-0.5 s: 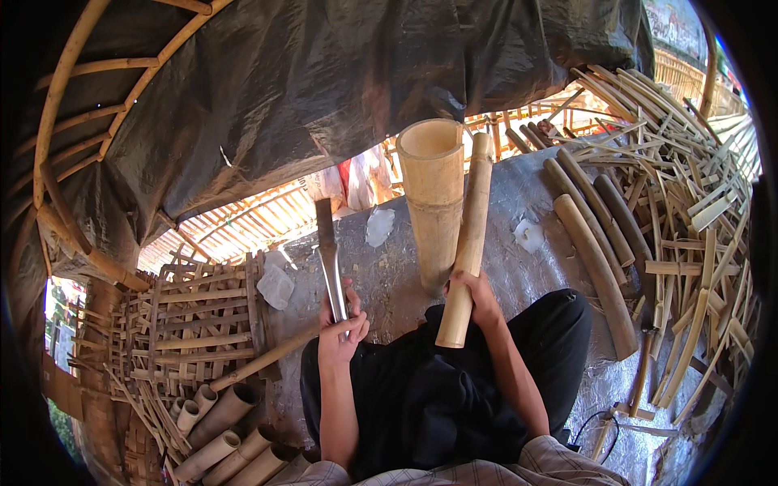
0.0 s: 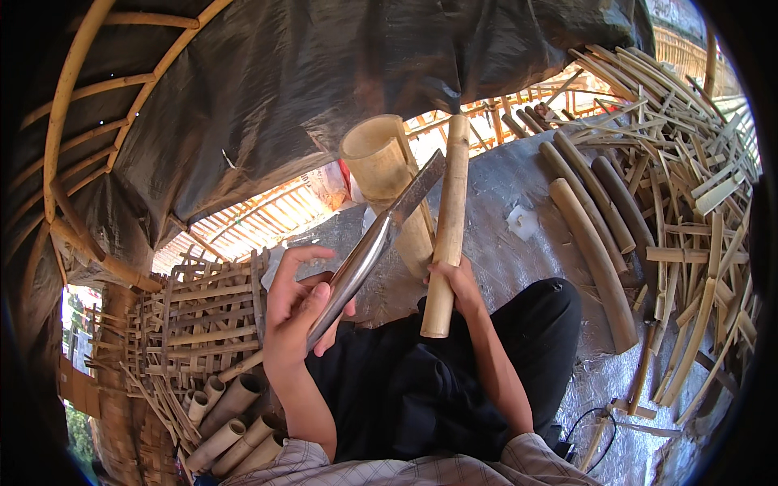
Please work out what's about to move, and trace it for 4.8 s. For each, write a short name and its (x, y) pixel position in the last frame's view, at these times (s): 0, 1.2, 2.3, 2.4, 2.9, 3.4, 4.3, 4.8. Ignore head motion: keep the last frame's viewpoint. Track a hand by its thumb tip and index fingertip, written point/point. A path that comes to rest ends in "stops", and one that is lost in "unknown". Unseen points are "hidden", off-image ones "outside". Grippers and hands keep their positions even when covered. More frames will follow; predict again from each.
metal splitting knife: (376, 243) (307, 213) (293, 176) (285, 179) (289, 183) (300, 154) (290, 159) (305, 151)
wide split bamboo tube: (395, 194) (381, 200) (379, 189) (374, 190) (375, 182) (387, 162) (377, 203) (377, 203)
bamboo stick mallet: (451, 226) (440, 225) (442, 236) (434, 231) (432, 214) (440, 195) (452, 187) (464, 93)
left hand: (328, 290)/(329, 253) (296, 275)/(304, 255) (271, 247)/(262, 240) (262, 246)/(253, 236) (268, 246)/(262, 235) (276, 214)/(270, 196) (250, 210)/(251, 189) (258, 208)/(264, 172)
right hand: (433, 266)/(435, 254) (426, 265)/(429, 253) (399, 270)/(408, 255) (395, 272)/(408, 255) (389, 278)/(406, 256) (394, 257)/(414, 237) (472, 280)/(478, 242) (486, 145)/(493, 68)

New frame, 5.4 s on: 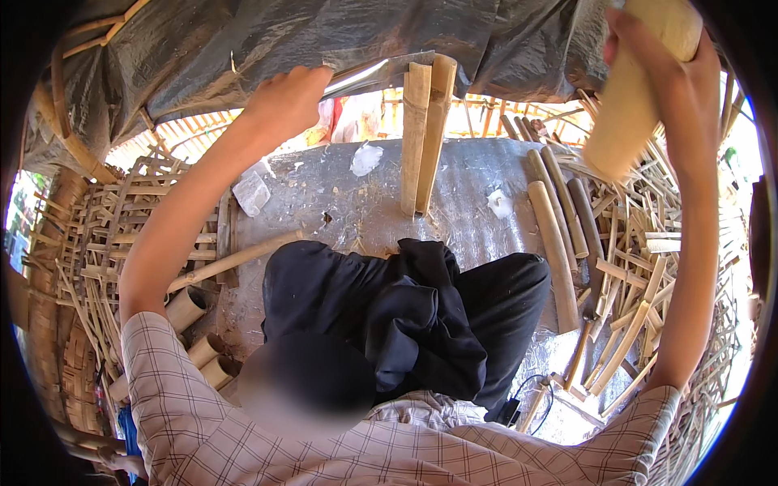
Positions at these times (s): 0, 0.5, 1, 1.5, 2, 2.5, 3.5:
metal splitting knife: (371, 74) (376, 80) (374, 93) (369, 92) (375, 104) (385, 106) (369, 147)
bamboo stick mallet: (659, 30) (521, 106) (477, 138) (579, 28) (479, 132) (474, 136) (450, 168)
left hand: (301, 99)/(317, 78) (318, 112)/(325, 97) (321, 117)/(325, 104) (319, 119)/(318, 103) (325, 133)/(330, 120) (346, 126)/(355, 108) (324, 174)/(330, 156)
right hand: (595, 55)/(607, 24) (550, 166)/(544, 120) (509, 197)/(517, 154) (535, 64)/(551, 27) (513, 183)/(519, 144) (513, 165)/(525, 124) (481, 217)/(489, 186)

